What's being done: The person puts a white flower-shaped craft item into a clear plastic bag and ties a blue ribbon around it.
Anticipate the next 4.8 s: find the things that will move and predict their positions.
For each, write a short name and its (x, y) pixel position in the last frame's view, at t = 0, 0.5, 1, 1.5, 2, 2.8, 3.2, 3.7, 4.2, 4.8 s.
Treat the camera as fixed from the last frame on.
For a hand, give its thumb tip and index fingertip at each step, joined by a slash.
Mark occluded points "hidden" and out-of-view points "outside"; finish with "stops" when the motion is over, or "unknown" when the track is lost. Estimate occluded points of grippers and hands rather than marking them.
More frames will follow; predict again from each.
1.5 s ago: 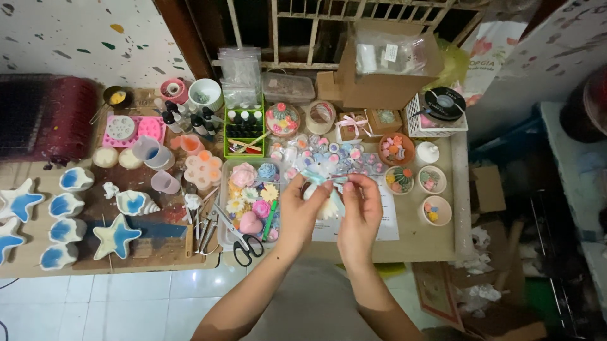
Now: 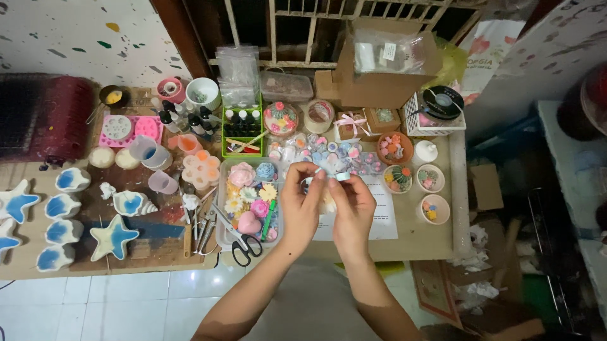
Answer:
bagged white flower with blue ribbon: (327, 197) (331, 197) (327, 199) (328, 193) (361, 187) (319, 186) stops
light blue ribbon strip: hidden hidden hidden hidden hidden hidden hidden (261, 177) (258, 225) (310, 244)
left hand: (321, 174)/(317, 171) (317, 175)/(317, 177) (312, 176)/(311, 178) (326, 170)/(328, 170) (242, 183)/(247, 178) (199, 258)/(191, 256) (183, 254)/(196, 260) (186, 262)/(197, 264) (246, 226)/(259, 223) (194, 246)/(202, 243)
right hand: (335, 182)/(335, 180) (355, 180)/(349, 180) (356, 182)/(351, 182) (349, 173)/(347, 174) (374, 179)/(373, 179) (332, 173)/(329, 168) (324, 185)/(325, 186) (258, 180)/(259, 174) (261, 224)/(262, 221) (308, 241)/(312, 239)

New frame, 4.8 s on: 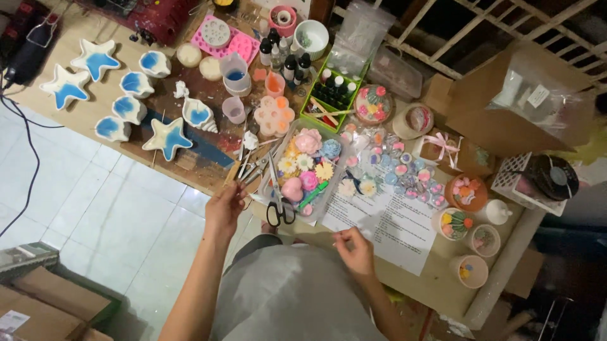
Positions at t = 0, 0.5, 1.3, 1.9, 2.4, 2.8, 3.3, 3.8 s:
light blue ribbon strip: (339, 241) (334, 226) (316, 196) (317, 174) (307, 162) (313, 162) (299, 163) hidden
left hand: (233, 184)/(241, 185) (268, 205)/(270, 207) (293, 172)/(289, 160) (281, 150)/(281, 144) (280, 148)/(278, 147) (298, 154)/(298, 149) (304, 174)/(291, 151) (271, 179)/(262, 171)
right hand: (338, 237)/(343, 238) (343, 232)/(347, 230) (340, 228)/(341, 220) (354, 195)/(357, 195) (406, 228)/(407, 227) (407, 235)/(407, 234) (459, 236)/(458, 237) (544, 194)/(572, 175)

